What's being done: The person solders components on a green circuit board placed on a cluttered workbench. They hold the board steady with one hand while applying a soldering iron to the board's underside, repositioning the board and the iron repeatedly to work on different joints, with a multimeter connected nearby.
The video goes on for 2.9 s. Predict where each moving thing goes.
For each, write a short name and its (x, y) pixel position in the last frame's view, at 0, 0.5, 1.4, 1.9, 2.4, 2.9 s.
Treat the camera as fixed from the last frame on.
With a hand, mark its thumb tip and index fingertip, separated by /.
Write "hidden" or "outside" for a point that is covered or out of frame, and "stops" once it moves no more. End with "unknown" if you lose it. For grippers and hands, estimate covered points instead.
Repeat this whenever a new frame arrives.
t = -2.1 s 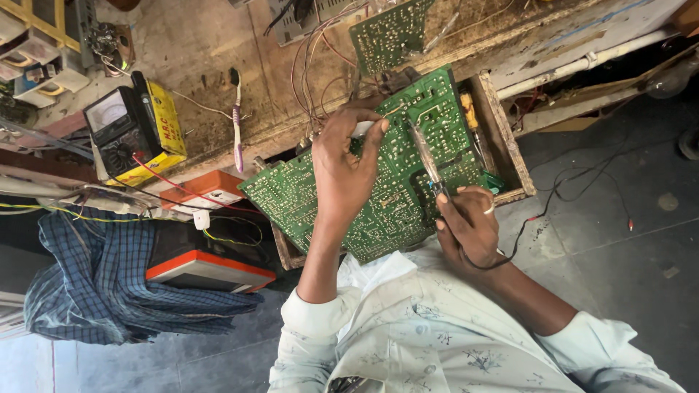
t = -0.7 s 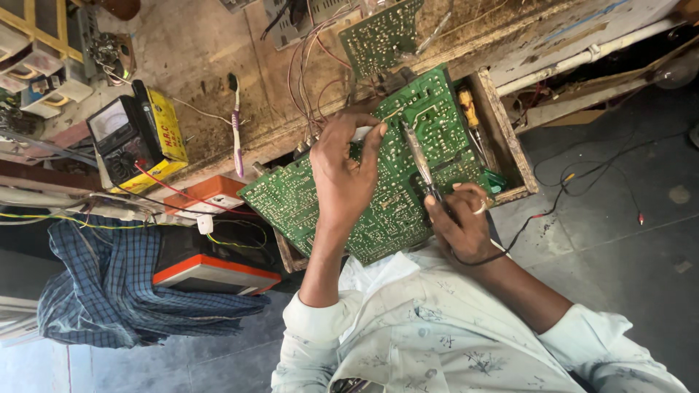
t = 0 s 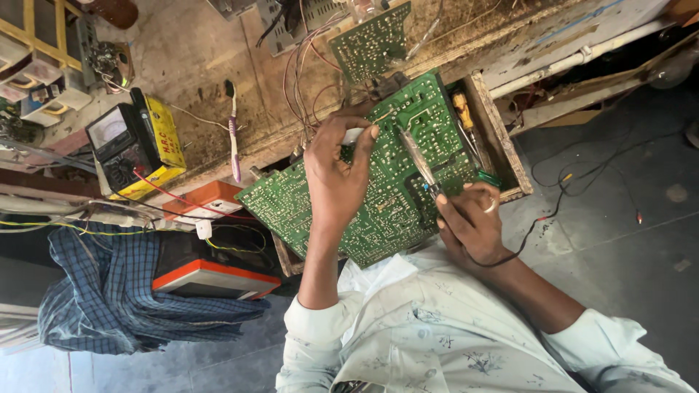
black-handled soldering iron: (435, 189) (499, 147) (598, 72) (559, 68) (556, 76) (588, 58)
right hand: (440, 217)/(438, 198) (523, 175)/(519, 145) (645, 61)/(623, 85) (604, 57)/(574, 70) (612, 57)/(572, 72) (623, 64)/(607, 69)

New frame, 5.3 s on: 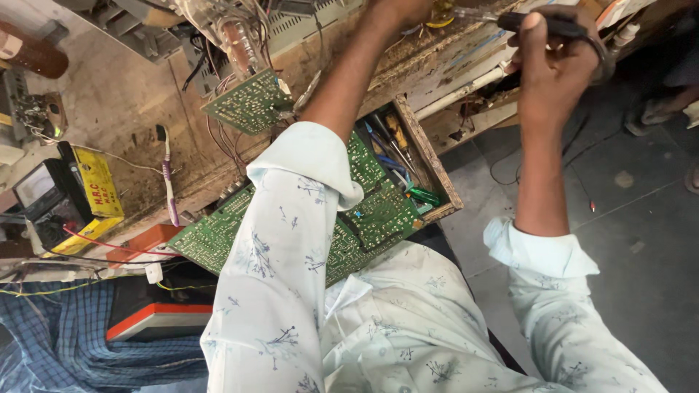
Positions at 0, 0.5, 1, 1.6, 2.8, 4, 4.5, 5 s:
black-handled soldering iron: (511, 21) (500, 6) outside (470, 152) (375, 192) (368, 200) (358, 204) (358, 204)
white-handled desoldering needle: hidden hidden hidden (271, 193) (275, 182) stops
right hand: (537, 22)/(533, 27) (525, 4)/(527, 11) (589, 11)/(567, 15) (493, 163)/(502, 139) (385, 209)/(392, 186) (372, 211)/(375, 191) (366, 215)/(367, 194) (364, 217)/(367, 194)

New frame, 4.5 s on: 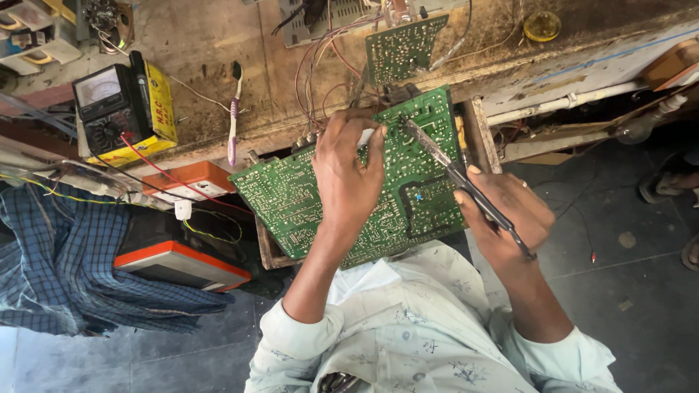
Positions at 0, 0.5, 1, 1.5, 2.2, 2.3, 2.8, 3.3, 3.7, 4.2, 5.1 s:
black-handled soldering iron: (457, 177) (455, 178) (460, 174) (459, 176) (462, 169) (461, 168) (464, 172) (467, 177) (490, 175) (500, 184) (518, 199)
white-handled desoldering needle: (370, 134) (370, 136) (369, 137) (369, 140) (368, 138) (368, 137) (372, 144) (373, 145) (350, 156) (251, 310) (260, 256)
left hand: (379, 129)/(374, 128) (380, 131)/(375, 130) (380, 135)/(375, 132) (379, 139)/(374, 132) (379, 136)/(375, 133) (379, 136)/(376, 132) (384, 144)/(379, 137) (385, 147)/(379, 139) (364, 161)/(353, 150) (258, 313)/(260, 312) (273, 247)/(267, 242)
right hand: (458, 191)/(472, 169) (454, 192)/(471, 168) (460, 189)/(476, 167) (458, 195)/(475, 170) (464, 181)/(483, 157) (464, 182)/(482, 159) (466, 187)/(482, 165) (470, 191)/(486, 169) (498, 196)/(514, 175) unknown

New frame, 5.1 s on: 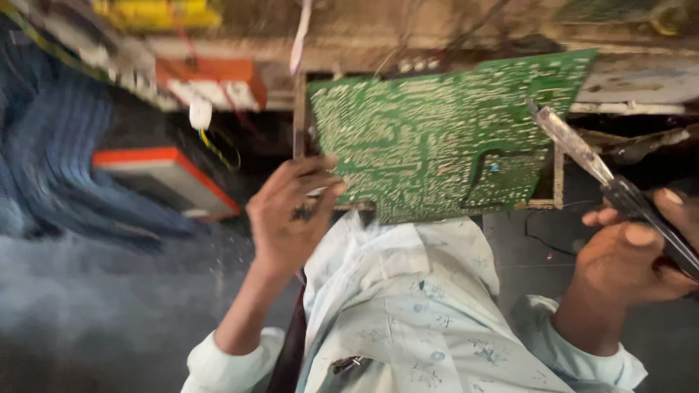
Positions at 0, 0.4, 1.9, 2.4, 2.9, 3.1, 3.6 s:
black-handled soldering iron: (620, 192) (626, 166) (589, 150) (601, 147) (594, 153) (598, 149) (606, 148)
white-handled desoldering needle: (319, 192) (499, 90) (505, 82) (503, 80) (507, 80) stops
left hand: (336, 185)/(332, 178) (522, 92)/(512, 81) (526, 78)/(521, 70) (520, 79)/(515, 73) (528, 76)/(521, 71) (529, 75)/(521, 68) (528, 84)/(522, 73)
right hand: (638, 226)/(657, 202) (630, 186)/(652, 171) (578, 171)/(612, 151) (587, 166)/(629, 143) (577, 170)/(621, 145) (586, 166)/(623, 144) (596, 168)/(634, 142)

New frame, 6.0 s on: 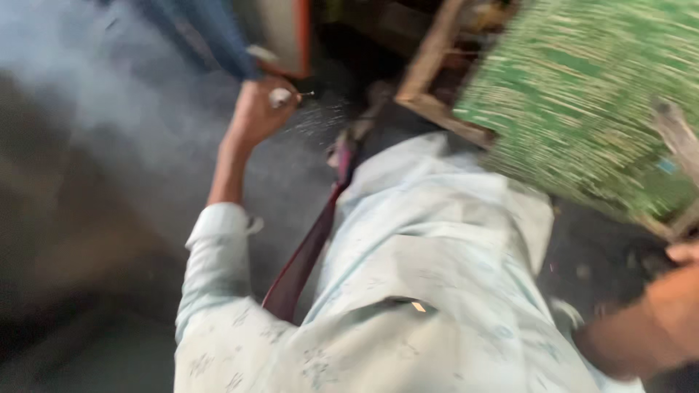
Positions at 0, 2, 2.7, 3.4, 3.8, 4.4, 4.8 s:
black-handled soldering iron: (682, 142) outside outside outside outside outside outside
white-handled desoldering needle: (284, 96) hidden outside outside outside outside outside
left hand: (296, 102)/(293, 97) outside outside outside outside outside outside

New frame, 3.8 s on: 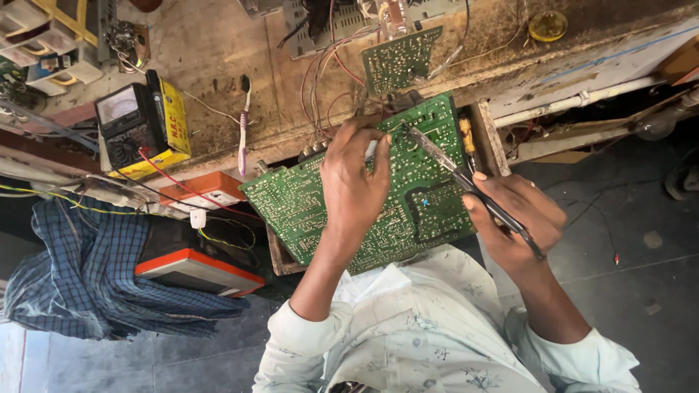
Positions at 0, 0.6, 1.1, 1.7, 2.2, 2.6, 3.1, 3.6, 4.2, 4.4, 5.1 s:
black-handled soldering iron: (463, 179) (462, 179) (462, 177) (468, 172) (461, 176) (459, 175) (473, 168) (473, 169) (474, 172) stops
white-handled desoldering needle: (374, 146) (374, 146) (376, 144) (377, 144) (377, 144) (378, 145) (381, 148) (384, 151) stops
left hand: (384, 140)/(380, 137) (385, 137)/(379, 134) (388, 136)/(383, 135) (390, 136)/(385, 133) (390, 136)/(385, 134) (390, 136)/(385, 132) (394, 143)/(390, 137) (398, 147)/(394, 140) stops
right hand: (466, 196)/(480, 174) (465, 196)/(479, 174) (463, 195)/(478, 171) (468, 188)/(486, 162) (457, 190)/(479, 171) (459, 189)/(478, 172) (475, 182)/(494, 160) (477, 184)/(494, 160) (479, 187)/(496, 163) stops

